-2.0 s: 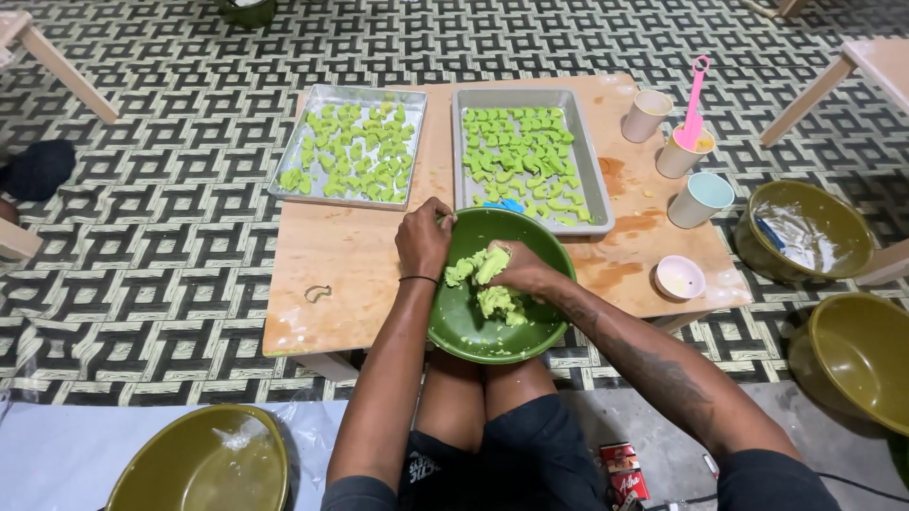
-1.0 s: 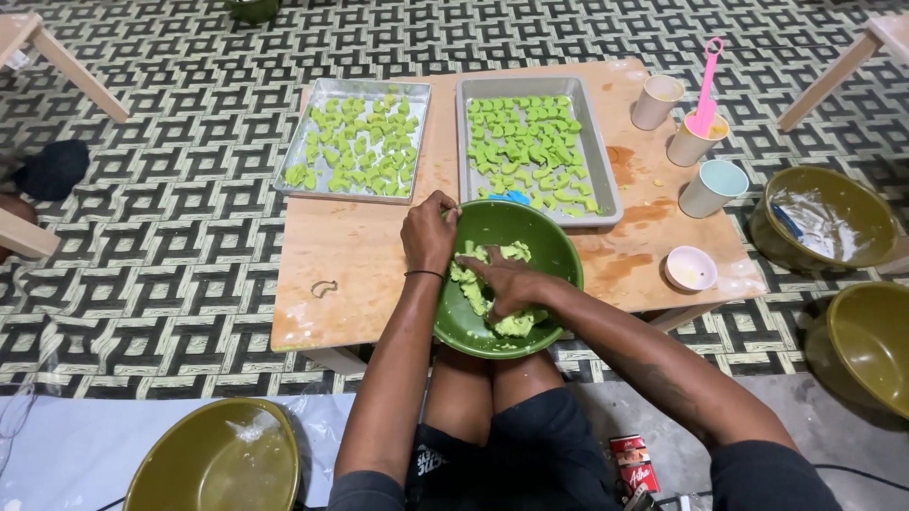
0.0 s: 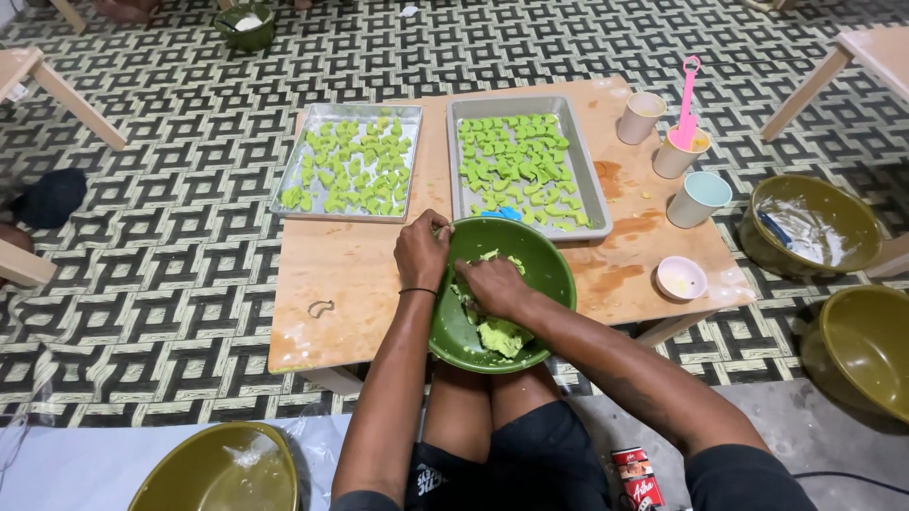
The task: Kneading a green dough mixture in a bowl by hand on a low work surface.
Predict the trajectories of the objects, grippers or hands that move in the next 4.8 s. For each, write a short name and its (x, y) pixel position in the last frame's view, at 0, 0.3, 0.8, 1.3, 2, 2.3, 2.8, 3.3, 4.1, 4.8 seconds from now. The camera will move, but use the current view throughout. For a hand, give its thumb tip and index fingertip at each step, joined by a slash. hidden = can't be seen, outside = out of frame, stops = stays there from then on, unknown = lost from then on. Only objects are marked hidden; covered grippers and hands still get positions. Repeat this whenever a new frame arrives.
light green dough: (496, 312) (493, 308) (490, 313) (498, 316) (499, 323) (499, 321) (502, 304) (503, 294) (509, 301) (497, 292)
right hand: (478, 303)/(463, 270) (463, 302)/(468, 263) (485, 357)/(452, 333) (500, 352)/(468, 318) (484, 356)/(458, 338) (494, 360)/(464, 338) (480, 310)/(487, 274) (480, 293)/(510, 263) (492, 297)/(483, 275) (470, 330)/(480, 286)

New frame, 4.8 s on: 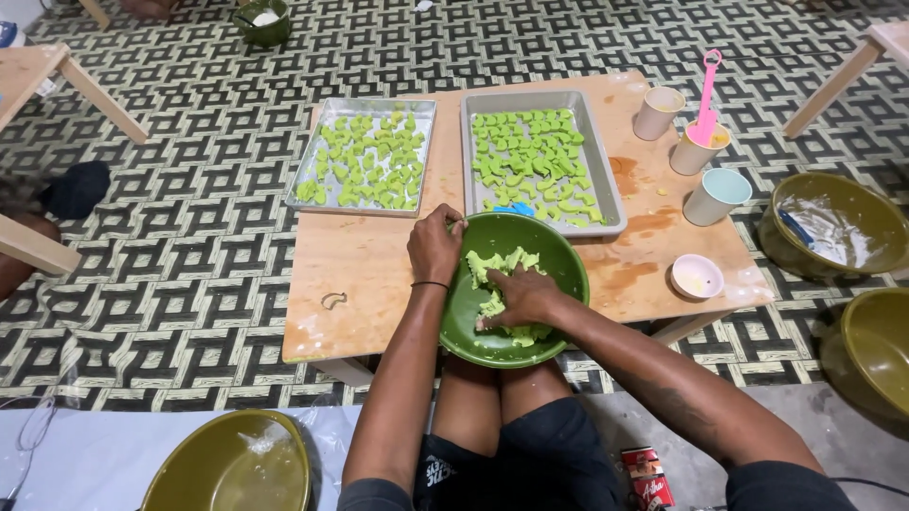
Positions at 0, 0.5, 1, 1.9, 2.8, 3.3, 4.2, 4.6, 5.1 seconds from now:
right hand: (479, 325)/(490, 281) (521, 344)/(494, 319) (500, 238)/(506, 249) (499, 356)/(498, 325) (504, 358)/(494, 338) (502, 354)/(503, 311) (513, 308)/(505, 275) (514, 285)/(513, 274) (503, 314)/(506, 258)

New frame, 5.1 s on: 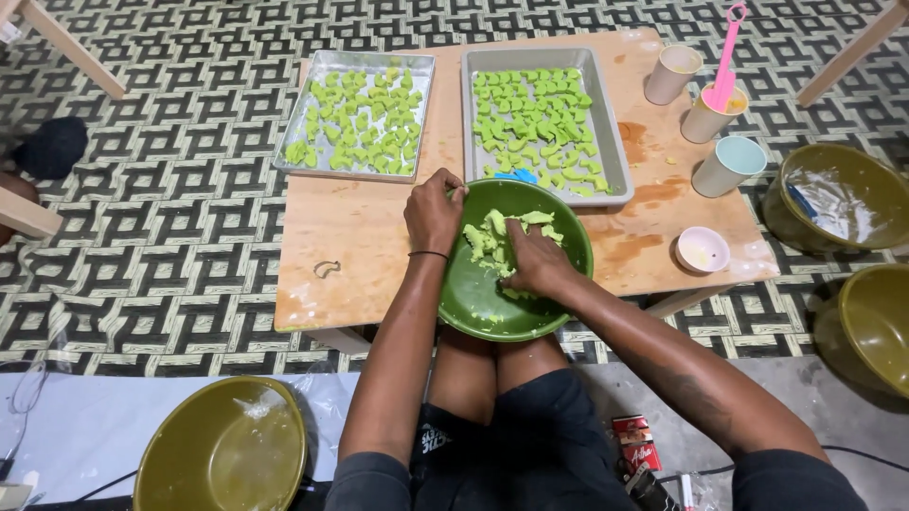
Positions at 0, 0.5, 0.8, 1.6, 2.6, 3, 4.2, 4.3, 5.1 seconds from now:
right hand: (502, 285)/(506, 228) (494, 289)/(462, 239) (494, 283)/(472, 262) (491, 282)/(503, 252) (493, 264)/(520, 235) (504, 267)/(494, 241) (499, 308)/(478, 260) (496, 315)/(464, 270) (474, 261)/(485, 237)

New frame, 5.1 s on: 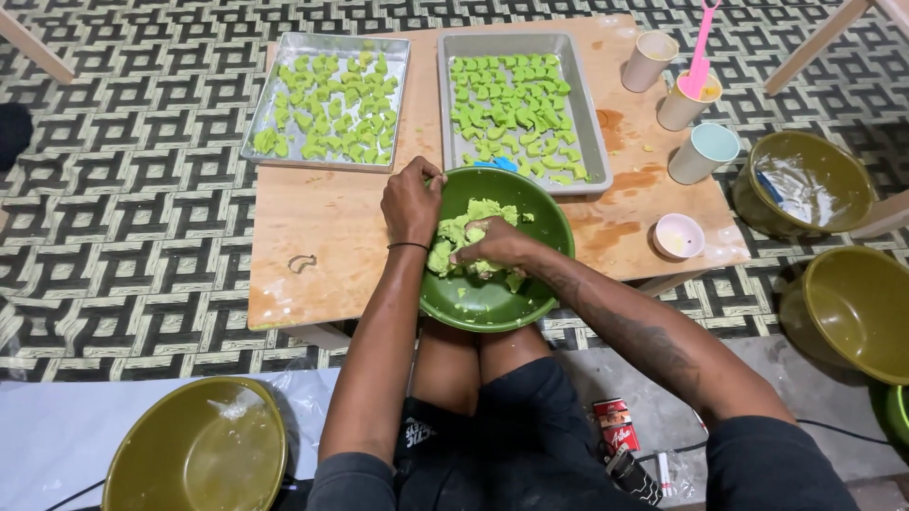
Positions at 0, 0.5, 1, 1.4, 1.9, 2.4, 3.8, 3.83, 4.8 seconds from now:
light green dough: (474, 237) (470, 239) (471, 238) (475, 244) (484, 250) (481, 240) (475, 239) (475, 239) (469, 256)
right hand: (452, 252)/(462, 228) (471, 233)/(469, 217) (472, 277)/(471, 256) (498, 313)/(496, 280) (473, 237)/(478, 245) (495, 222)/(510, 230) (486, 229)/(494, 242) (488, 231)/(492, 242) (476, 257)/(478, 216)

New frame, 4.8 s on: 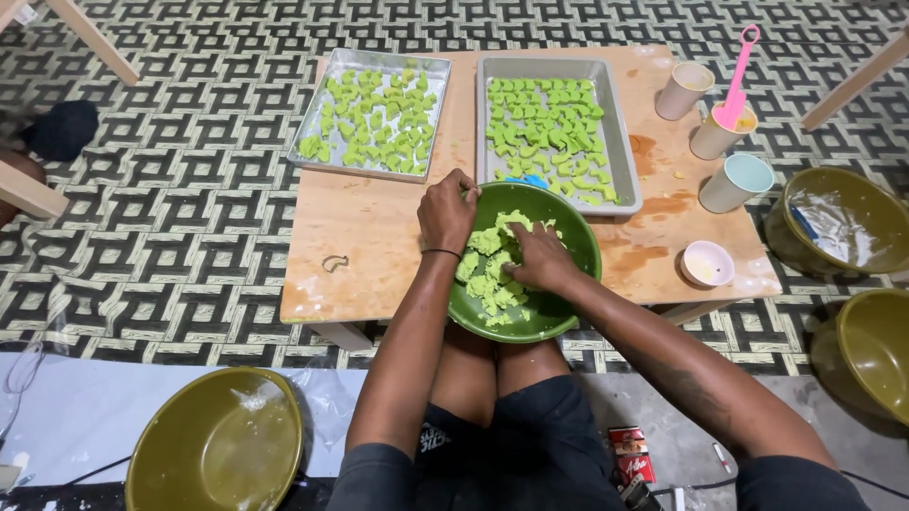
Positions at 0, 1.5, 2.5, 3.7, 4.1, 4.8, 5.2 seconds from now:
light green dough: (498, 265) (506, 262) (515, 267) (518, 258) (517, 262) (513, 265) (509, 259)
right hand: (506, 267)/(511, 227) (489, 318)/(472, 262) (513, 260)/(515, 238) (531, 252)/(519, 245) (513, 258)/(513, 244) (514, 266)/(520, 256) (497, 288)/(509, 251)

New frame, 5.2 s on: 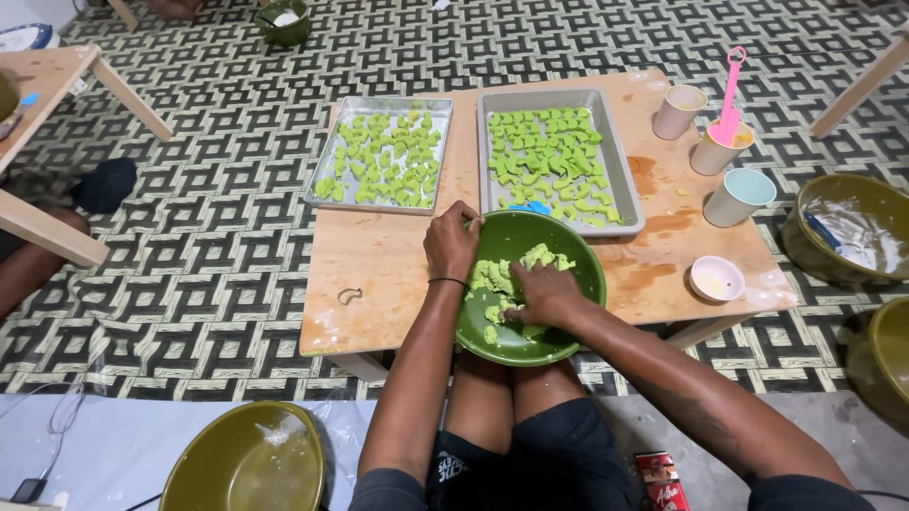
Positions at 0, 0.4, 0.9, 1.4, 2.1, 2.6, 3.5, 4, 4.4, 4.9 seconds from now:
light green dough: (516, 284) (514, 281) (516, 290) (510, 304) (515, 294) (525, 283) (531, 279) (532, 284) (520, 296) (510, 303)
right hand: (505, 313)/(516, 276) (503, 296)/(501, 265) (510, 323)/(539, 284) (521, 350)/(519, 326) (508, 287)/(524, 271) (536, 271)/(540, 260) (533, 262)/(536, 253) (515, 267)/(528, 266) (524, 284)/(522, 267) (499, 310)/(514, 275)

